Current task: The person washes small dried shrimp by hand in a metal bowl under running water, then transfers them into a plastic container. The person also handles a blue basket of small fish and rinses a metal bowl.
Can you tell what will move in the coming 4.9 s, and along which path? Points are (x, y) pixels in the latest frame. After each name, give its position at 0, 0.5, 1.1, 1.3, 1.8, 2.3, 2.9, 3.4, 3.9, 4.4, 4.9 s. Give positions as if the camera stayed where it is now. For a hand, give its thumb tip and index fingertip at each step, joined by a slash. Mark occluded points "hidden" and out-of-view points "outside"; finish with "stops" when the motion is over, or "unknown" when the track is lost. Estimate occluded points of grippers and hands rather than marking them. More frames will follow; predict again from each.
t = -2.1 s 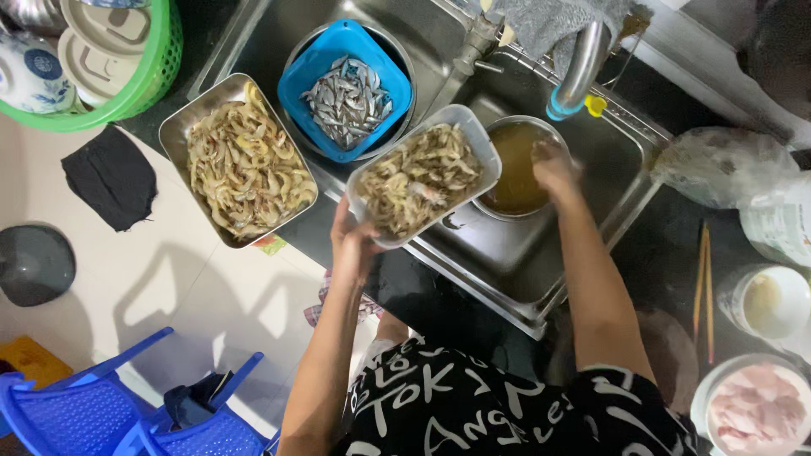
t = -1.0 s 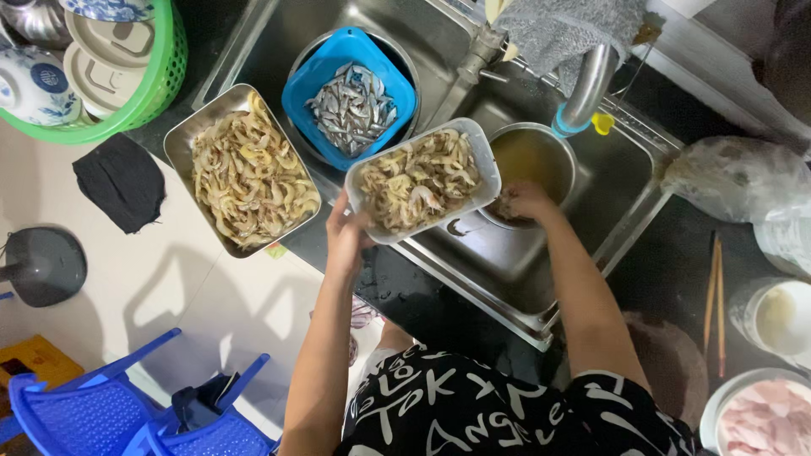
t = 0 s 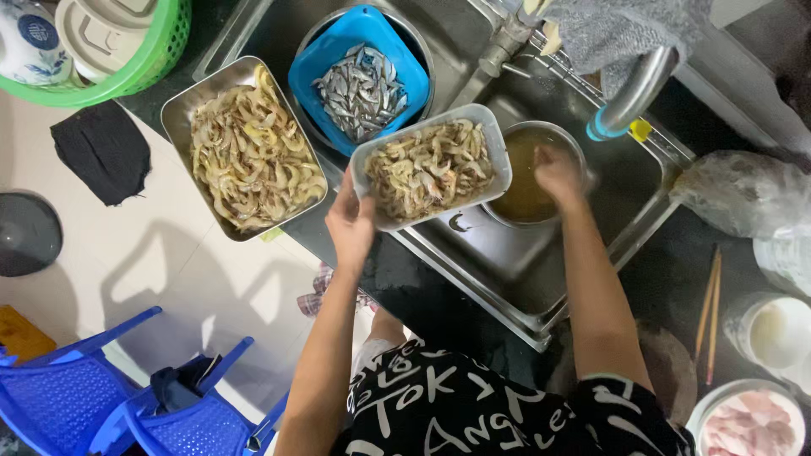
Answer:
small handful of shrimp: hidden hidden (521, 179) (457, 178) hidden hidden hidden hidden hidden hidden hidden
right hand: (540, 155)/(539, 144) (498, 191)/(502, 181) (520, 190)/(521, 180) (445, 186)/(445, 178) (472, 239)/(467, 232) (467, 234)/(456, 215) (526, 150)/(538, 138) (505, 188)/(504, 178) (529, 181)/(528, 180) (538, 121)/(540, 121) (522, 184)/(527, 169)

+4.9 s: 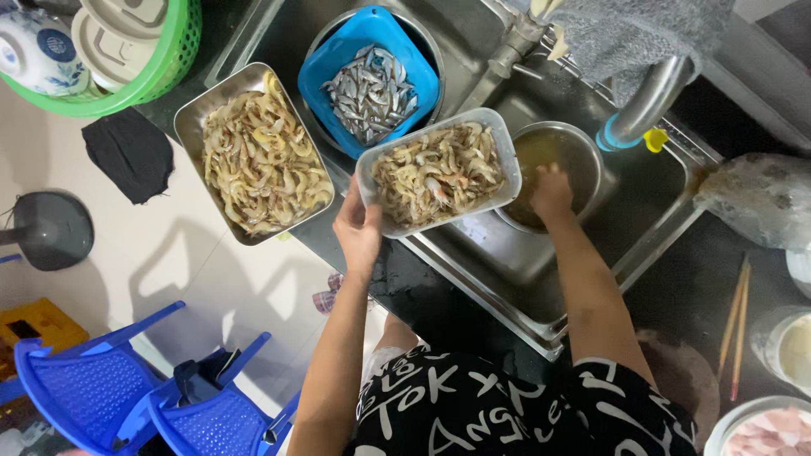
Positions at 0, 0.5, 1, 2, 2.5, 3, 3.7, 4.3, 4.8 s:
small round metal bowl: (547, 176) (547, 176) (547, 176) (547, 176) (547, 176) (547, 176) (534, 188) (511, 231) (554, 189)
right hand: (531, 192)/(537, 177) (509, 211)/(509, 200) (505, 225)/(505, 214) (543, 160)/(558, 148) (492, 183)/(500, 164) (525, 212)/(533, 187) (519, 239)/(514, 226) (521, 233)/(519, 223) (576, 198)/(573, 183)

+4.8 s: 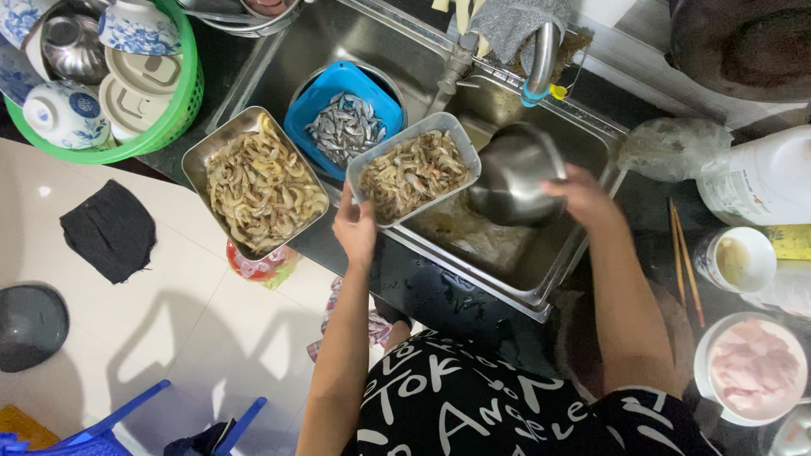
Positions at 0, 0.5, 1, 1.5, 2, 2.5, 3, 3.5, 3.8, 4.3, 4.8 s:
clear plastic container of shrimp: (413, 170) (414, 169) (412, 173) (412, 172) (421, 176) (503, 168) (500, 167) (490, 168) (470, 174) (485, 193) (519, 184)
small round metal bowl: (517, 175) (489, 185) (483, 203) stops
metal faucet lever: (469, 84) (469, 84) (469, 84) (459, 90) (456, 105) stops
left hand: (368, 202)/(348, 181) (368, 205)/(350, 183) (364, 204)/(346, 178) (366, 204)/(347, 177) (377, 208)/(361, 168) (456, 200)/(443, 159) (456, 193)/(444, 155) (448, 195)/(434, 153) (431, 205)/(411, 165) (439, 216)/(434, 176) (471, 203)/(465, 162)
right hand: (541, 187)/(537, 176) (476, 236)/(465, 219) (471, 115)/(473, 91) (452, 95)/(453, 99) (507, 138)/(501, 130) (500, 157)/(495, 152) (489, 162)/(480, 159) (492, 160)/(484, 160) (490, 157)/(485, 156) (478, 170)/(472, 166) (503, 183)/(495, 183)

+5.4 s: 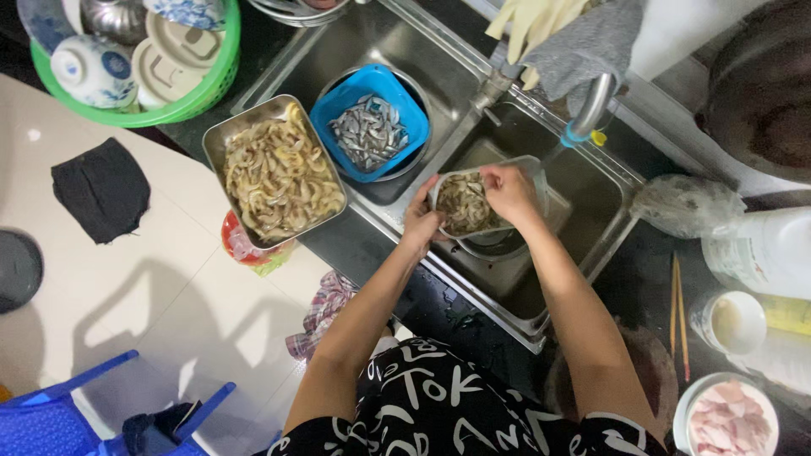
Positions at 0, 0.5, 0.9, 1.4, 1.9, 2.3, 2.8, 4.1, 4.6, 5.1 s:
clear plastic container of shrimp: (488, 198) (510, 206) (506, 215) (492, 228) (503, 241) (493, 242) (491, 237) (484, 242) stops
metal faucet lever: (492, 117) (495, 113) (497, 112) (549, 105) stops
left hand: (443, 219)/(435, 176) (459, 227)/(457, 185) (452, 237)/(452, 192) (430, 252)/(433, 199) (439, 259)/(444, 225) (436, 264)/(430, 218) (434, 262)/(434, 216) (433, 262)/(429, 217) (433, 262)/(415, 220) (444, 260)/(424, 213)
right hand: (489, 183)/(483, 173) (489, 127)/(488, 124) (486, 129)/(484, 126) (553, 250)/(551, 225) (573, 267)/(568, 245) (556, 248)/(554, 236) (525, 234)/(545, 211) (500, 228)/(520, 207) stops

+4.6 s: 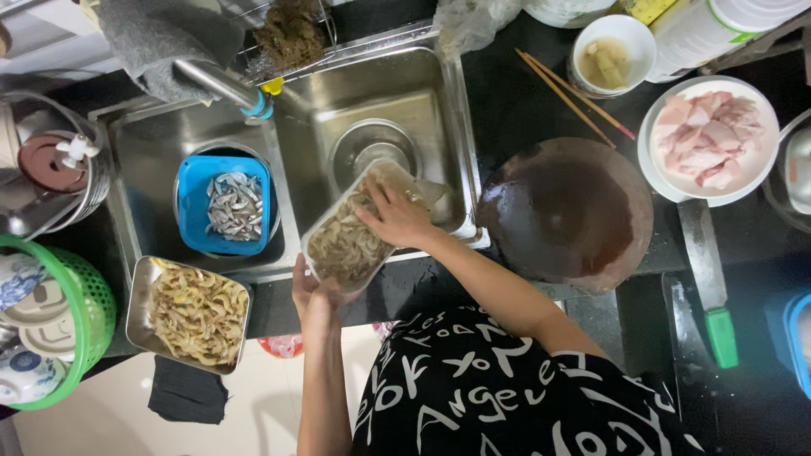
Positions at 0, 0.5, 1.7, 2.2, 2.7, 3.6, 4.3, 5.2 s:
left hand: (332, 282)/(301, 258) (327, 279)/(290, 254) (343, 277)/(296, 227) (350, 275)/(315, 224) (356, 273)/(327, 222) (371, 278)/(352, 228) (382, 282)/(368, 226) (388, 288)/(378, 230)
right hand: (359, 211)/(372, 174) (353, 213)/(367, 178) (351, 214)/(368, 178) (358, 214)/(371, 183) (364, 209)/(370, 186) (374, 212)/(378, 188) (383, 215)/(372, 209) (386, 216)/(372, 214)

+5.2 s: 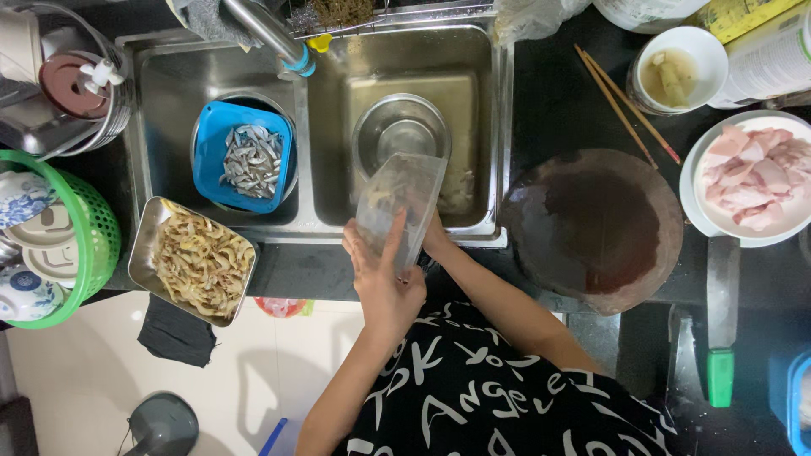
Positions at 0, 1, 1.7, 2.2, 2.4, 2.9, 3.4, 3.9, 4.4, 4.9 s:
clear plastic container of shrimp: (399, 213) (346, 217) (316, 237) (321, 240) (323, 239) (329, 221) (330, 238) (326, 251) (311, 265) (311, 265)
metal faucet lever: (282, 61) (282, 61) (282, 61) (282, 61) (282, 61) (282, 61) (282, 61) (320, 74) stops
left hand: (409, 272)/(405, 213) (307, 280)/(266, 233) (280, 297)/(261, 282) (284, 298)/(266, 285) (287, 298)/(264, 285) (294, 297)/(265, 289) (285, 308)/(264, 295) (276, 317)/(250, 312) (344, 179)/(331, 156) (428, 100)/(406, 98)
right hand: (409, 194)/(396, 191) (325, 214)/(345, 165) (459, 179)/(460, 163) (462, 187)/(455, 173) (461, 197)/(461, 182) (452, 197)/(456, 191) (322, 174)/(315, 167) (328, 85)/(342, 69) (359, 65)/(365, 82) (408, 81)/(397, 86)

